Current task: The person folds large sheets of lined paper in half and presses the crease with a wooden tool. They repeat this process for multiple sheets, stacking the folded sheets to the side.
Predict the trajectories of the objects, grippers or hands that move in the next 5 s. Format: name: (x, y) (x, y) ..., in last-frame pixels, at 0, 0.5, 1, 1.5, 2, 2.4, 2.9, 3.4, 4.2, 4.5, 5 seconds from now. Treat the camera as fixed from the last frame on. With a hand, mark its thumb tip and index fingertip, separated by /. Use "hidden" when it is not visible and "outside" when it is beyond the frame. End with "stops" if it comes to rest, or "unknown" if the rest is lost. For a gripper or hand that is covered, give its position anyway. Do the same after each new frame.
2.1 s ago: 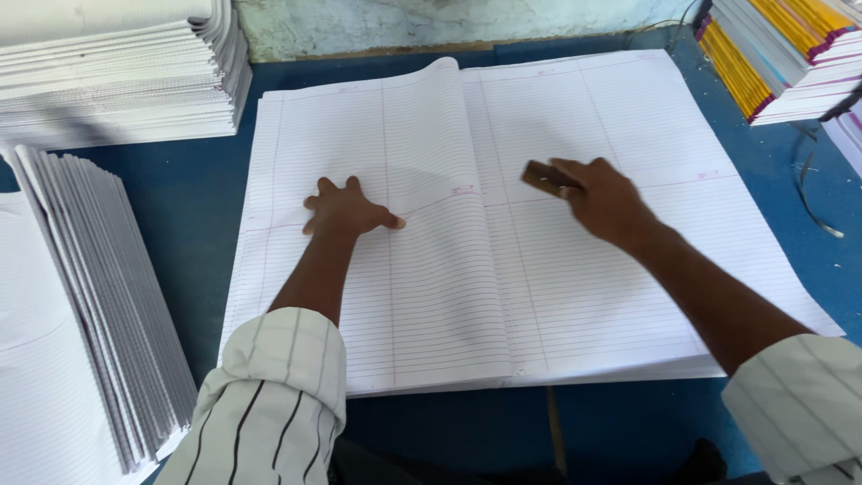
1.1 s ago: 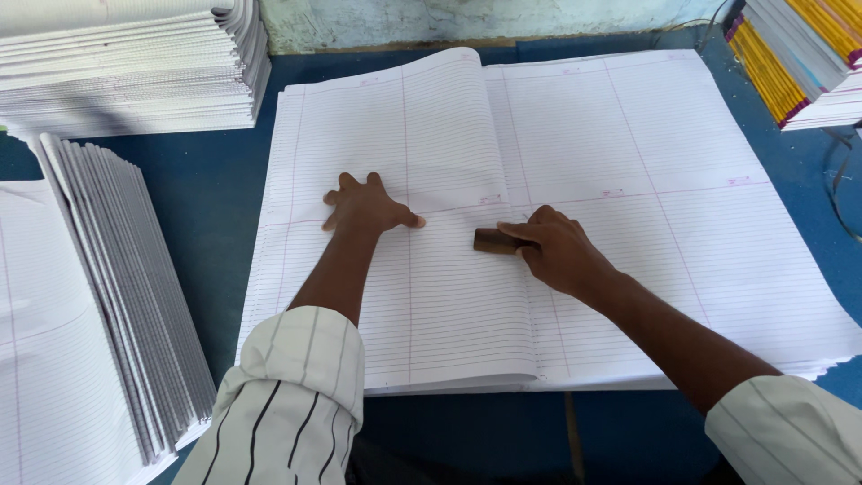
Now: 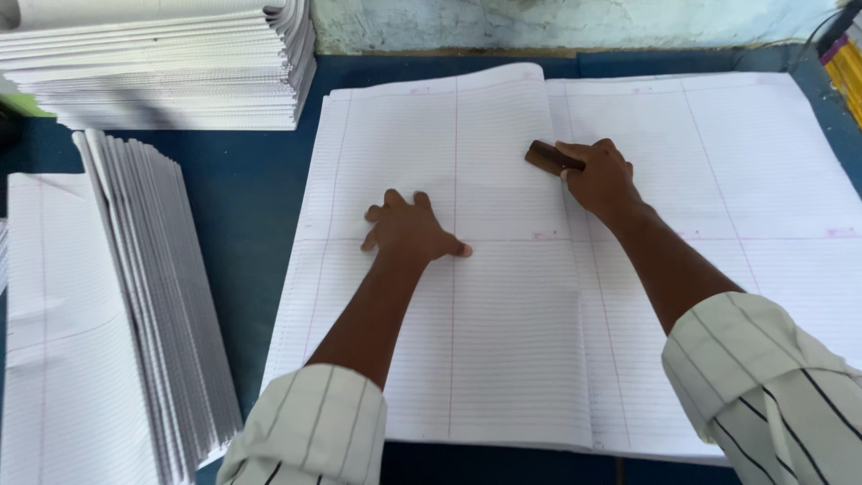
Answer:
brown wooden creasing tool: (556, 160) (554, 121) (552, 98) (551, 96) (545, 127) (545, 161) (555, 212) (559, 258) (568, 351) (576, 378) (583, 398)
left hand: (469, 256)/(416, 202) (469, 259)/(411, 200) (466, 259)/(409, 200) (465, 261)/(409, 201) (465, 258)/(409, 200) (465, 257)/(411, 200) (469, 253)/(417, 201) (467, 247)/(416, 204) (462, 242)/(416, 205) stops
right hand: (562, 173)/(557, 146) (560, 137)/(561, 111) (555, 115)/(563, 89) (555, 112)/(560, 85) (549, 142)/(550, 116) (550, 175)/(545, 145) (561, 221)/(548, 191) (567, 265)/(545, 236) (584, 345)/(547, 330) (590, 367)/(554, 356) (600, 386)/(561, 374)

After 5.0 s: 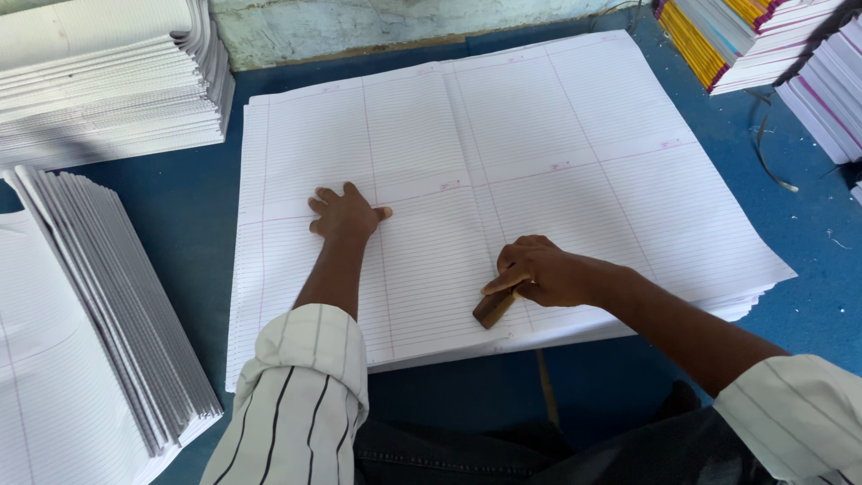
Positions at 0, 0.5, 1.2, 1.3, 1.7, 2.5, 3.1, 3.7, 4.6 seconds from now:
brown wooden creasing tool: (497, 304) (498, 308) (507, 304) (511, 274) (597, 199) (636, 195) stops
folded lined paper sheets: (360, 213) (360, 213) (360, 213) (360, 213) (360, 213) (360, 213) (360, 213) (358, 213) (458, 203)
left hand: (391, 212)/(347, 189) (390, 211)/(346, 188) (389, 210)/(342, 185) (388, 210)/(342, 185) (389, 210)/(343, 184) (389, 210)/(343, 184) (391, 209)/(345, 184) (391, 209)/(355, 190) (439, 222)/(413, 192)
right hand: (517, 299)/(485, 296) (517, 302)/(485, 301) (524, 294)/(503, 294) (530, 270)/(507, 265) (598, 197)/(587, 171) (571, 188)/(567, 170) (463, 193)/(479, 194) (471, 182)/(477, 194) (561, 175)/(571, 181)

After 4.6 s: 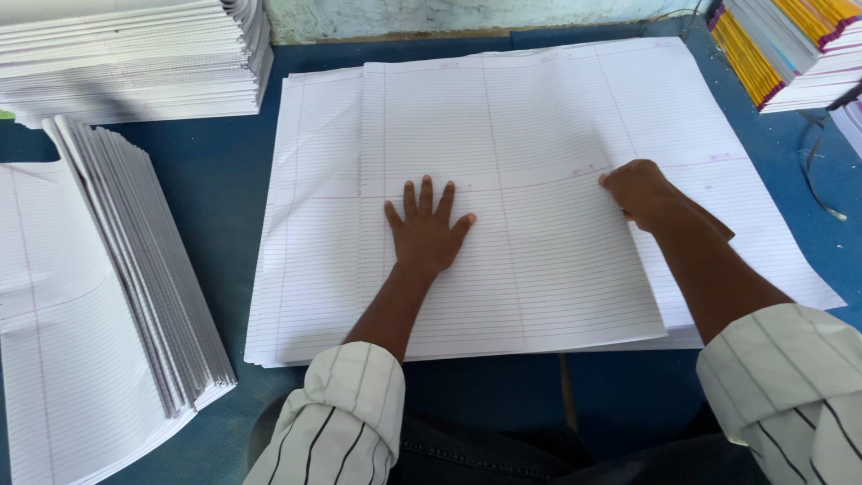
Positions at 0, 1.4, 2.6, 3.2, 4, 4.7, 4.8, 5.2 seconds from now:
folded lined paper sheets: (494, 199) (494, 201) (462, 199) (465, 196) (458, 195) (448, 192) stops
left hand: (472, 217)/(447, 184) (413, 212)/(383, 198) (430, 201)/(412, 210) (428, 214)/(408, 205) (413, 211)/(387, 206) (398, 209)/(386, 199) stops
right hand: (600, 181)/(608, 188) (527, 162)/(540, 166) (430, 193)/(432, 204) (460, 186)/(460, 172) (477, 185)/(491, 152) (461, 187)/(476, 153) (460, 187)/(474, 154) (457, 193)/(471, 156)

